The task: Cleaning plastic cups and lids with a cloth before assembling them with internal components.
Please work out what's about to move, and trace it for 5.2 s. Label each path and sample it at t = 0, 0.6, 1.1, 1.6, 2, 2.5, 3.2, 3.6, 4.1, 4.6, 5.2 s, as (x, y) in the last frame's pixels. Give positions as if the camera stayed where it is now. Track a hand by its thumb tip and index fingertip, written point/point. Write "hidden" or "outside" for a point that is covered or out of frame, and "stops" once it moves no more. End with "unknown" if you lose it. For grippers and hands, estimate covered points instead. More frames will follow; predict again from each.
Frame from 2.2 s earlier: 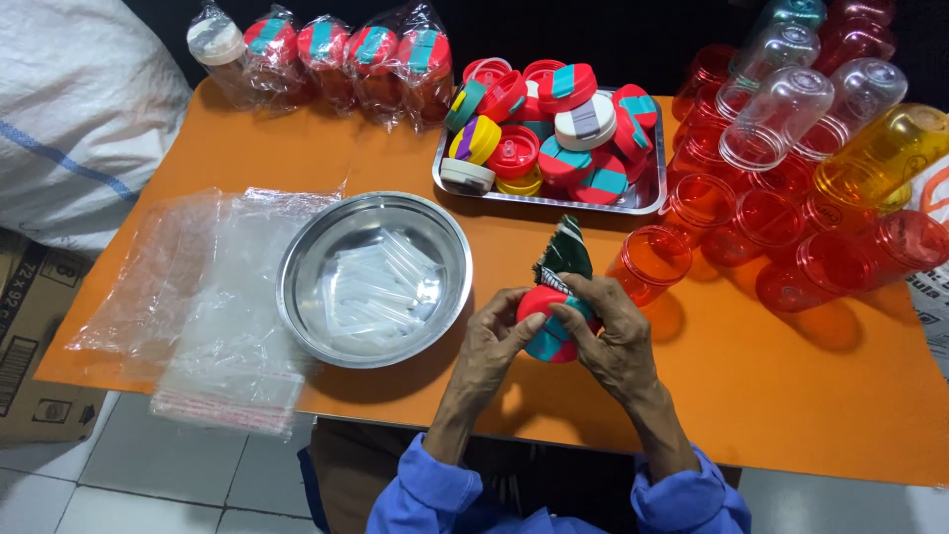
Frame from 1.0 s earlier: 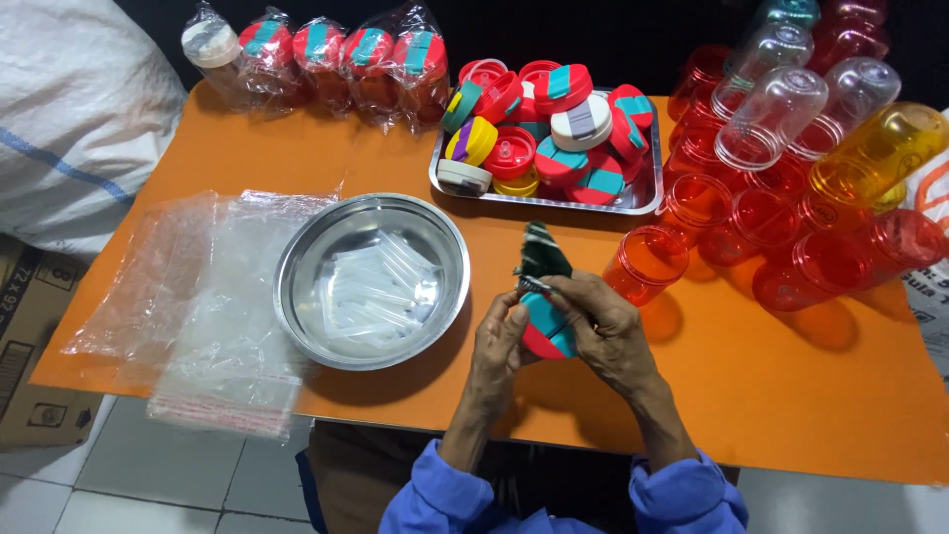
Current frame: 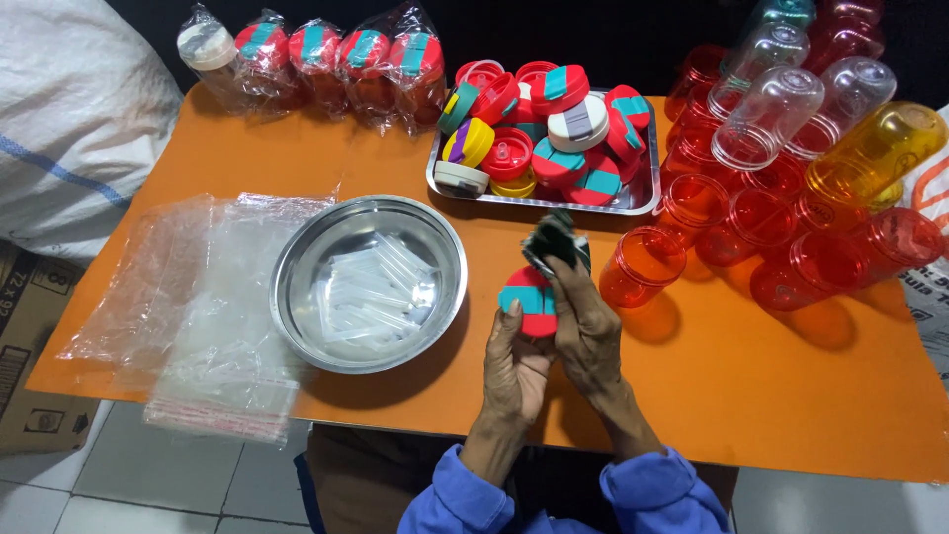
red lid with teal flap: (532, 301) (523, 284) (523, 300) (540, 305) (546, 313) stops
green and white patterned cloth: (556, 245) (526, 297) (569, 324) (750, 335) (750, 348) stops
left hand: (514, 296)/(522, 291) (503, 310)/(513, 294) (513, 312)/(507, 300) (537, 337)/(540, 305) (525, 345)/(554, 323) (529, 344)/(529, 300) (523, 368)/(509, 307) (447, 337)/(449, 309) (417, 332)/(409, 288) (414, 326)/(406, 281) (409, 317)/(398, 265)
right hand: (554, 292)/(540, 268) (535, 339)/(512, 317) (590, 355)/(584, 322) (720, 372)/(725, 342) (591, 361)/(607, 326) (543, 344)/(564, 301) (545, 346)/(554, 311) (472, 292)/(457, 277) (416, 273)/(412, 263) (410, 264)/(412, 257) (414, 262)/(414, 249)

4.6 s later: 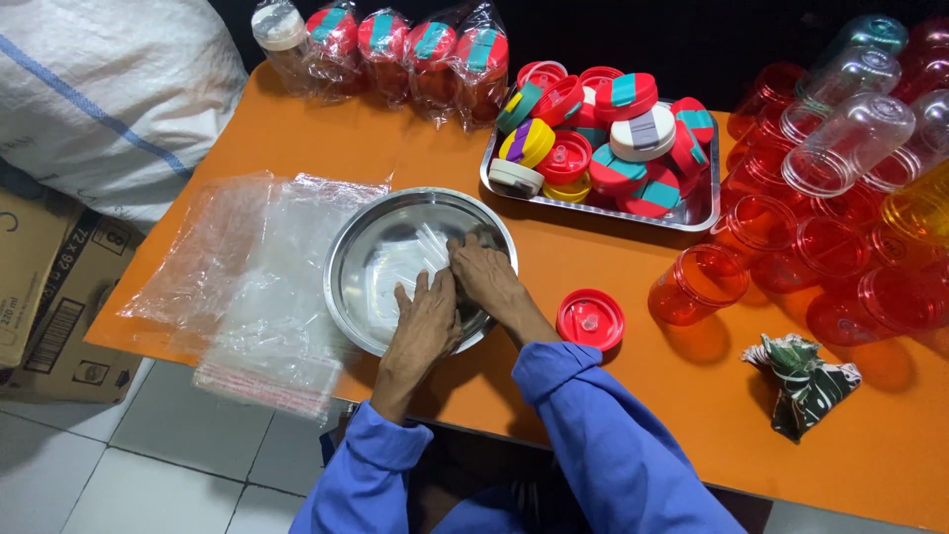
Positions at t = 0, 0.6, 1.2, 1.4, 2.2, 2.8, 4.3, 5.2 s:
translucent plastic straw: hidden hidden (525, 250) (566, 259) (611, 294) (600, 291) stops
left hand: (455, 322)/(451, 277) (452, 313)/(446, 260) (540, 257)/(533, 245) (575, 264)/(571, 254) (611, 357)/(583, 284) (603, 342)/(584, 288) (599, 338)/(589, 304) (583, 323)/(588, 307)
right hand: (455, 260)/(457, 254) (460, 259)/(460, 246) (540, 273)/(529, 263) (576, 281)/(563, 270) (602, 302)/(596, 295) (593, 295)/(590, 290) (592, 300)/(594, 294) (589, 302)/(599, 301)

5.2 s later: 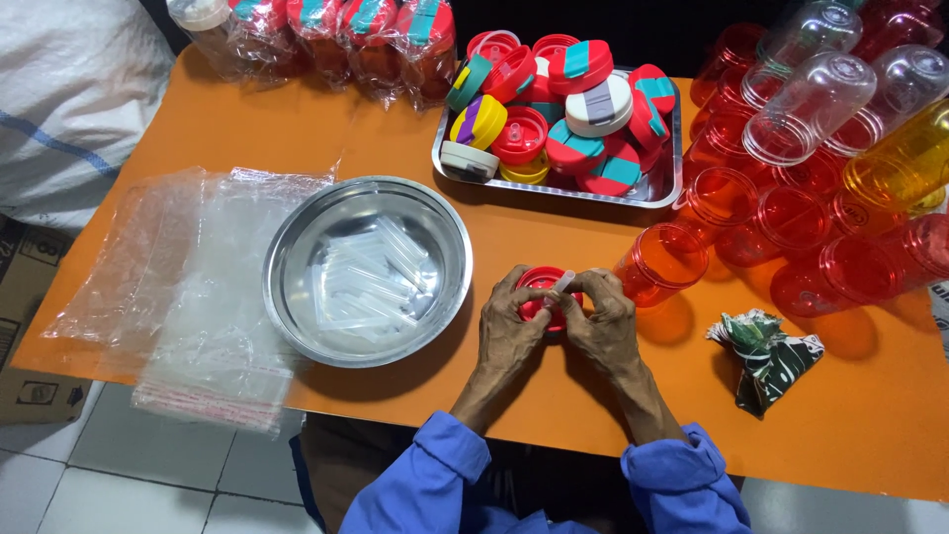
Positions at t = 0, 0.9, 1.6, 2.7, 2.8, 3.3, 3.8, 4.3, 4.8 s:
red lid with teal flap: (543, 298) (546, 300) (546, 302) (549, 304) (547, 305) (537, 311) (538, 335) (527, 352) (519, 359)
green and white patterned cloth: (767, 356) (767, 356) (767, 356) (767, 356) (783, 354) (765, 338) (703, 384) (552, 357) (552, 341)
translucent plastic straw: (560, 286) (559, 289) (555, 291) (553, 291) (552, 292) (549, 294) (544, 301) (543, 301) (558, 321)
left hand: (547, 312)/(551, 296) (548, 311)/(551, 298) (551, 308)/(551, 296) (577, 340)/(526, 267) (573, 336)/(526, 267) (566, 344)/(517, 274) (559, 365)/(515, 295) (518, 347)/(526, 310) (492, 340)/(515, 320)
right hand: (550, 292)/(560, 290) (549, 293)/(563, 296) (549, 297)/(561, 293) (692, 334)/(725, 324) (714, 341)/(763, 328) (757, 355)/(766, 343) (714, 401)/(723, 377) (583, 367)/(582, 347) (578, 351)/(564, 333)

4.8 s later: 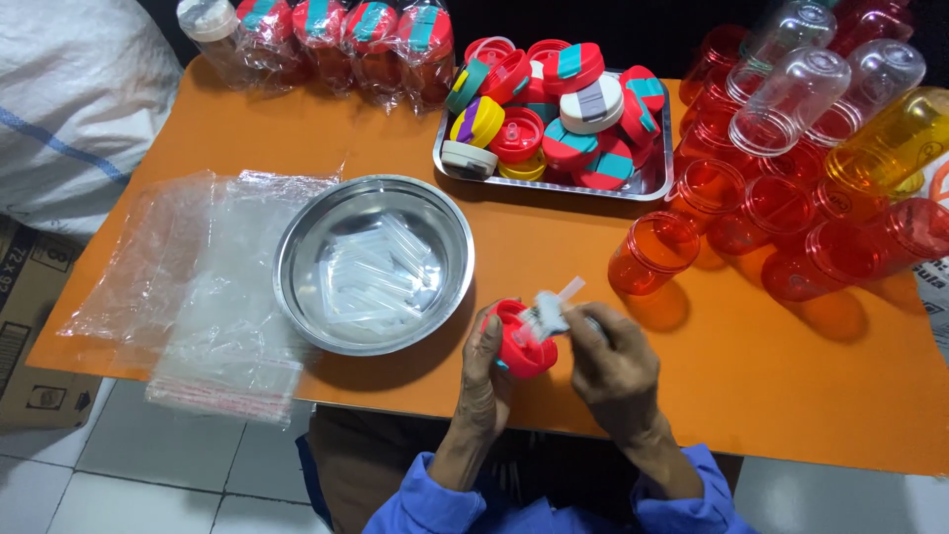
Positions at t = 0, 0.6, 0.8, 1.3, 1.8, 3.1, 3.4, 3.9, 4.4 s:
green and white patterned cloth: (552, 316) (532, 325) (576, 295) (532, 324) (600, 285) (598, 321) (565, 339) (587, 300) (568, 298)
translucent plastic straw: (558, 303) (559, 304) (548, 321) (565, 306) (560, 323) (552, 331) (552, 312) stops
left hand: (495, 320)/(516, 304) (531, 346)/(504, 303) (549, 357)/(504, 299) (545, 352)/(505, 297) (529, 346)/(512, 300) (494, 317)/(522, 309) (498, 316)/(527, 301) (510, 325)/(505, 294) (543, 340)/(497, 289)
right hand: (576, 330)/(563, 312) (571, 334)/(549, 318) (588, 313)/(586, 295) (566, 335)/(550, 316) (610, 306)/(608, 287) (588, 319)/(582, 309) (570, 340)/(565, 328) (600, 331)/(591, 310) (581, 336)/(572, 317)

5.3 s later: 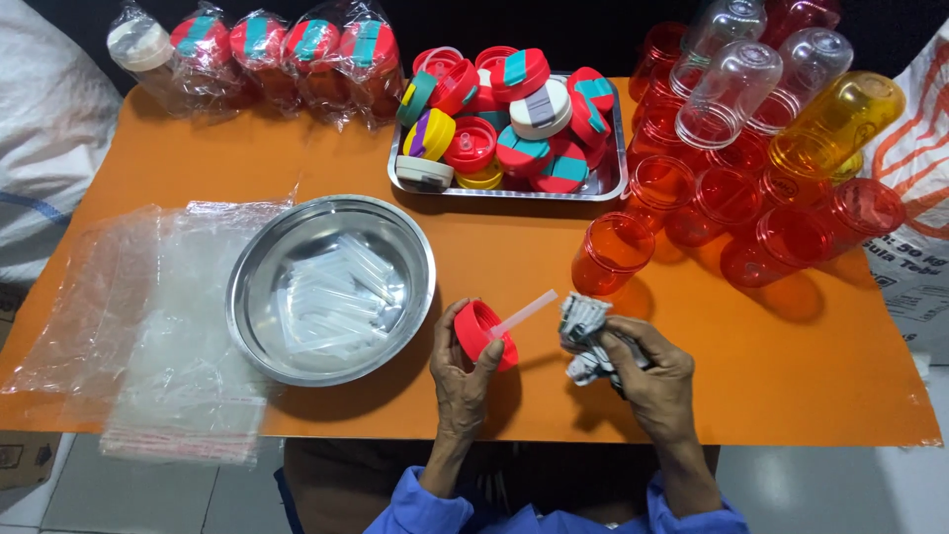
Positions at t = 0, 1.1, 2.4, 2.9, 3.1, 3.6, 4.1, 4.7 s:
red lid with teal flap: (483, 335) (483, 333) (485, 335) (487, 337) (502, 347) (528, 352) (561, 327) (576, 246)
green and white patterned cloth: (593, 340) (717, 331) (718, 340) stops
translucent plastic straw: (523, 313) (522, 309) (525, 312) (532, 319) (553, 337) hidden hidden hidden
red translucent plastic cup: (612, 254) (612, 254) (559, 268) (554, 262) (554, 262) (554, 262) (554, 262) hidden
left hand: (499, 342)/(468, 302) (505, 339)/(467, 302) (507, 340)/(466, 301) (521, 354)/(473, 303) (537, 373)/(487, 308) (559, 384)/(500, 294) (587, 393)/(518, 280) (580, 301)/(530, 170)
right hand: (606, 340)/(604, 326) (646, 308)/(672, 291) (538, 309)/(574, 258) (570, 340)/(630, 271) (550, 389)/(593, 302) (538, 383)/(517, 320) (554, 390)/(573, 290) (557, 287)/(608, 205)

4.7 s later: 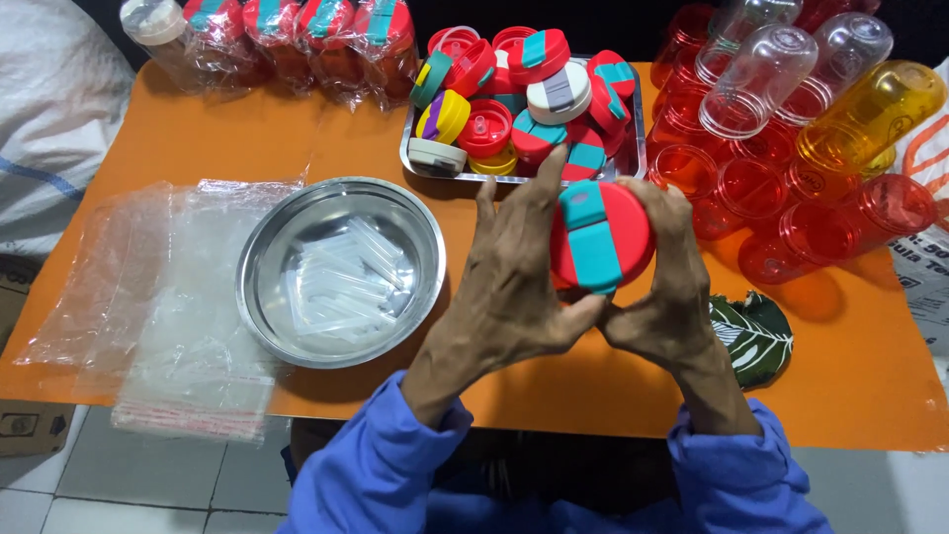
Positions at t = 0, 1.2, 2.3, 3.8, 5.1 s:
red lid with teal flap: (598, 236) (588, 237) (575, 236) stops
left hand: (599, 293)/(554, 153) (582, 280)/(569, 173) (585, 276)/(544, 218) (584, 277)/(546, 227) (585, 276)/(548, 227)
right hand: (575, 278)/(633, 193) (563, 268)/(611, 212) (558, 281)/(586, 196) (548, 274)/(563, 207) (548, 271)/(574, 211)

